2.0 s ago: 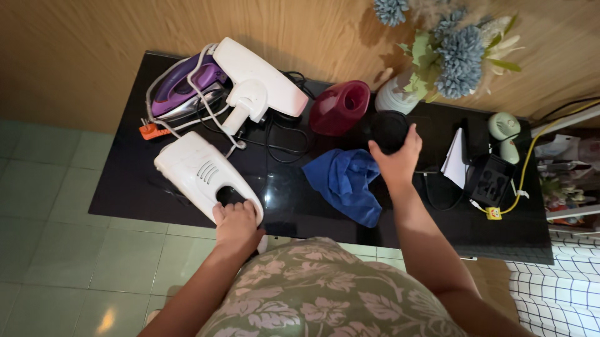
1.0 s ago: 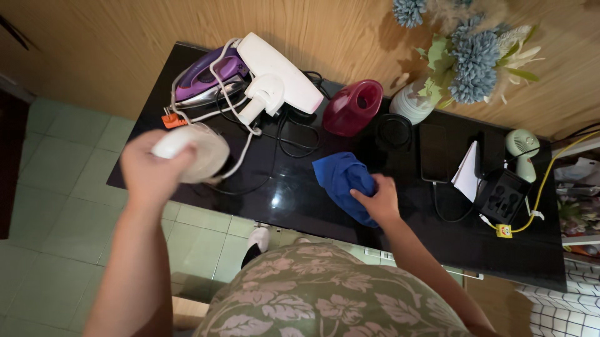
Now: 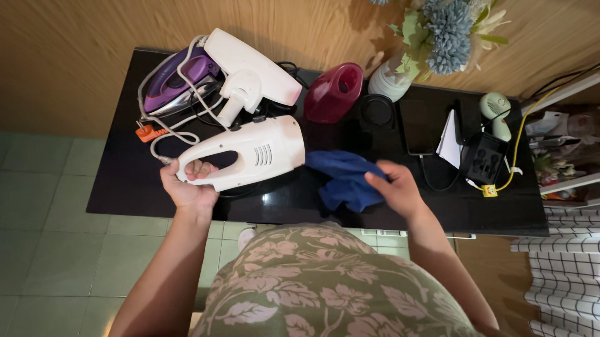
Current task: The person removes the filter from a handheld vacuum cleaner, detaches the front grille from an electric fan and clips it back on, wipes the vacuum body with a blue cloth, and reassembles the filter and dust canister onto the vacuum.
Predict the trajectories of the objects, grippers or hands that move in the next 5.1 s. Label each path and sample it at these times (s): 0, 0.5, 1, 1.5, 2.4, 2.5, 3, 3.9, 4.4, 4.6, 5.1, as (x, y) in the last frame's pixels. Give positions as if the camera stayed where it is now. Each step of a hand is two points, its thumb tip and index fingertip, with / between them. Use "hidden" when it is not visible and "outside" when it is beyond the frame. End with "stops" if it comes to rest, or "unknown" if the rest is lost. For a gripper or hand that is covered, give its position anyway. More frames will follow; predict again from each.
white handheld vacuum body: (248, 154) (256, 158) (254, 154) (249, 151) (256, 132) (244, 123) (250, 124) (248, 129) (234, 148) (238, 155) (240, 160)
blue cloth: (347, 180) (323, 162) (336, 170) (332, 164) (334, 149) (327, 137) (267, 114) (271, 153) (259, 139) (268, 148) (277, 130)
left hand: (170, 157)/(184, 173) (186, 150)/(196, 171) (190, 151)/(192, 154) (263, 192)/(234, 156) (248, 164)/(257, 147) (235, 155)/(254, 139) (248, 150)/(264, 142) (267, 169)/(218, 109) (250, 189)/(215, 124) (248, 194)/(217, 126) (241, 202)/(216, 131)
right hand: (364, 175)/(367, 181) (329, 160)/(340, 146) (347, 166)/(350, 137) (335, 161)/(337, 135) (341, 145)/(342, 127) (335, 140)/(330, 122) (281, 140)/(267, 122) (288, 174)/(280, 164) (288, 158)/(265, 155) (290, 160)/(267, 157) (297, 130)/(274, 118)

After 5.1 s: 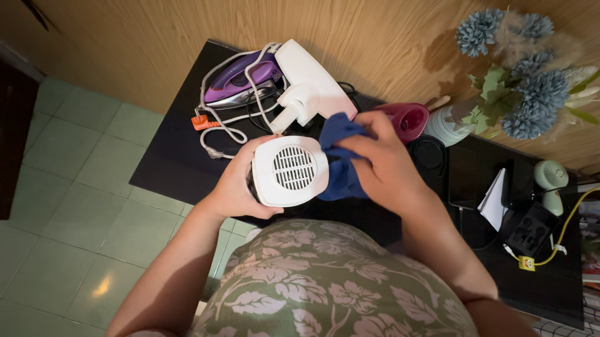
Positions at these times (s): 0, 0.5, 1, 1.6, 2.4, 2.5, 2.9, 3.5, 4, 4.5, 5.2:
white handheld vacuum body: (289, 171) (296, 175) (296, 165) (303, 167) (298, 159) (298, 159) (282, 138) (285, 134) (277, 132) (275, 137) (288, 157)
blue cloth: (339, 155) (320, 133) (346, 172) (313, 127) (340, 178) (337, 180) (322, 178) (312, 168) (322, 159) (317, 161) (330, 182)
left hand: (279, 213)/(274, 138) (283, 215)/(285, 141) (282, 205)/(286, 131) (287, 204)/(293, 132) (287, 200)/(284, 126) (288, 199)/(283, 125) (287, 172)/(264, 110) (292, 166)/(263, 108) (288, 167)/(257, 105) (279, 169)/(256, 109) (266, 189)/(252, 118)
right hand: (355, 159)/(337, 141) (337, 152)/(316, 141) (356, 184)/(338, 173) (328, 150)/(308, 137) (335, 159)/(330, 137) (335, 162)/(330, 139) (322, 182)/(323, 162) (321, 181)/(311, 164) (323, 172)/(323, 162) (319, 178)/(319, 161) (330, 188)/(328, 170)

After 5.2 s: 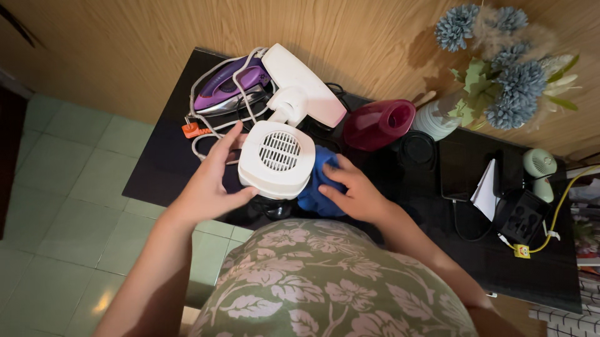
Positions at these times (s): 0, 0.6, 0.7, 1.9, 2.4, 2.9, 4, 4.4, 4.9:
white handheld vacuum body: (277, 160) (256, 177) (255, 177) (237, 175) (244, 165) (241, 162) (316, 178) (348, 170) (374, 166)
blue cloth: (321, 183) (309, 169) (296, 186) (274, 192) (273, 219) (273, 211) (370, 212) (405, 212) (467, 204)
left hand: (256, 193)/(239, 123) (248, 215)/(236, 140) (247, 213)/(233, 138) (250, 208)/(210, 140) (258, 195)/(217, 131) (258, 190)/(216, 130) (306, 215)/(288, 133) (327, 202)/(317, 126) (350, 199)/(347, 129)
right hand: (321, 189)/(318, 171) (319, 165)/(314, 143) (301, 178)/(292, 154) (290, 174)/(280, 146) (297, 186)/(289, 160) (298, 200)/(287, 189) (357, 197)/(348, 174) (374, 217)/(364, 201) (421, 175)/(447, 166)

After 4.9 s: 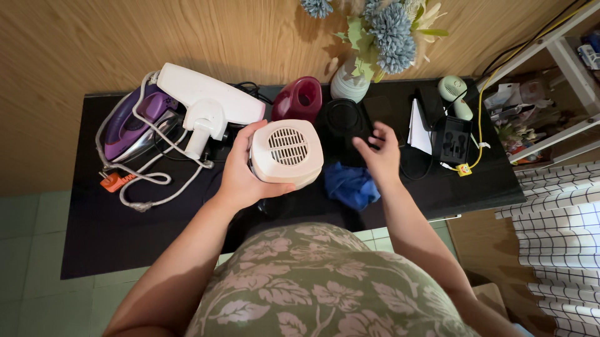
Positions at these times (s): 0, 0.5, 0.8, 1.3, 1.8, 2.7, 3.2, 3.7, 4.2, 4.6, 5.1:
white handheld vacuum body: (286, 154) (289, 147) (301, 145) (286, 144) (235, 174) (244, 180) (225, 158) stops
black-rimmed vacuum filter: (342, 117) (345, 115) (346, 115) (340, 136) (330, 149) (313, 146) (293, 146) (279, 149) (287, 143) (289, 143) (282, 146)
left hand: (291, 189)/(262, 124) (291, 196)/(265, 131) (298, 197)/(275, 131) (288, 189)/(258, 134) (211, 175)/(204, 159) (233, 175)/(178, 168) (296, 182)/(263, 130) (285, 168)/(268, 139) (291, 162)/(275, 130) (291, 164)/(274, 129) (290, 165)/(272, 140)
right hand: (354, 139)/(374, 121) (355, 108)/(356, 118) (349, 107)/(348, 109) (351, 136)/(349, 136) (344, 149)/(343, 148) (328, 145)/(323, 140) (314, 146)/(312, 126) (288, 167)/(285, 130) (291, 163)/(293, 125) stops

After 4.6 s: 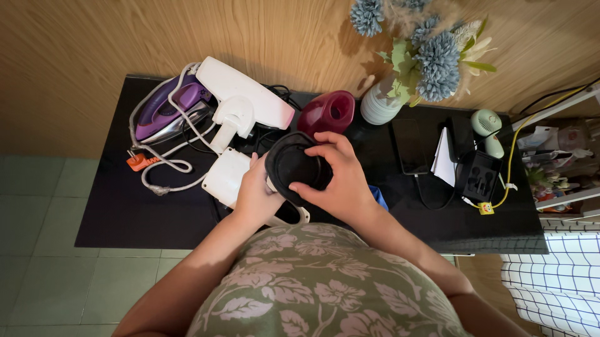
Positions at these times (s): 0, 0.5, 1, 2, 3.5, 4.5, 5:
black-rimmed vacuum filter: (297, 167) (290, 169) (285, 169) (282, 170) (397, 121) (308, 90) (307, 81)
pink translucent dust canister: (326, 112) (326, 112) (326, 112) (326, 112) (283, 107) (276, 96) (267, 87)
left hand: (297, 187)/(285, 149) (295, 188)/(282, 159) (291, 186)/(278, 157) (291, 186)/(275, 153) (222, 137)/(241, 109) (290, 143)/(257, 90) (289, 127)/(238, 75)
right hand: (297, 188)/(310, 154) (294, 185)/(306, 154) (305, 161)/(303, 141) (287, 174)/(291, 143) (390, 156)/(429, 101) (295, 127)/(345, 55) (297, 109)/(332, 56)

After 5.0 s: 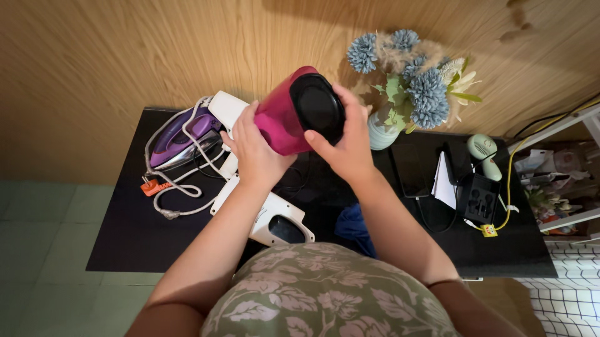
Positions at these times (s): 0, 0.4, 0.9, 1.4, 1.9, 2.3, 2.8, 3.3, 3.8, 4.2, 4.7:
black-rimmed vacuum filter: (317, 109) (310, 101) (288, 113) (285, 130) (292, 132) (290, 138) (285, 135) (283, 135) (294, 132) (309, 125) (315, 120)
pink translucent dust canister: (286, 114) (281, 111) (271, 121) (277, 119) (284, 124) (282, 132) (281, 129) (278, 130) (284, 130) (299, 126) (303, 121)
left hand: (299, 150)/(254, 104) (304, 143)/(250, 107) (304, 149)/(242, 124) (306, 154)/(242, 124) (306, 160)/(259, 109) (301, 169)/(261, 112) (298, 168)/(260, 111) (295, 168)/(257, 111) (288, 161)/(263, 104) (298, 159)/(287, 99) (300, 151)/(291, 96)
right hand: (308, 133)/(339, 86) (305, 131)/(332, 87) (288, 151)/(306, 98) (311, 152)/(321, 102) (306, 164)/(292, 106) (298, 168)/(287, 106) (294, 164)/(288, 109) (290, 165)/(285, 109) (300, 157)/(297, 108) (330, 151)/(328, 109) (328, 147)/(326, 101)

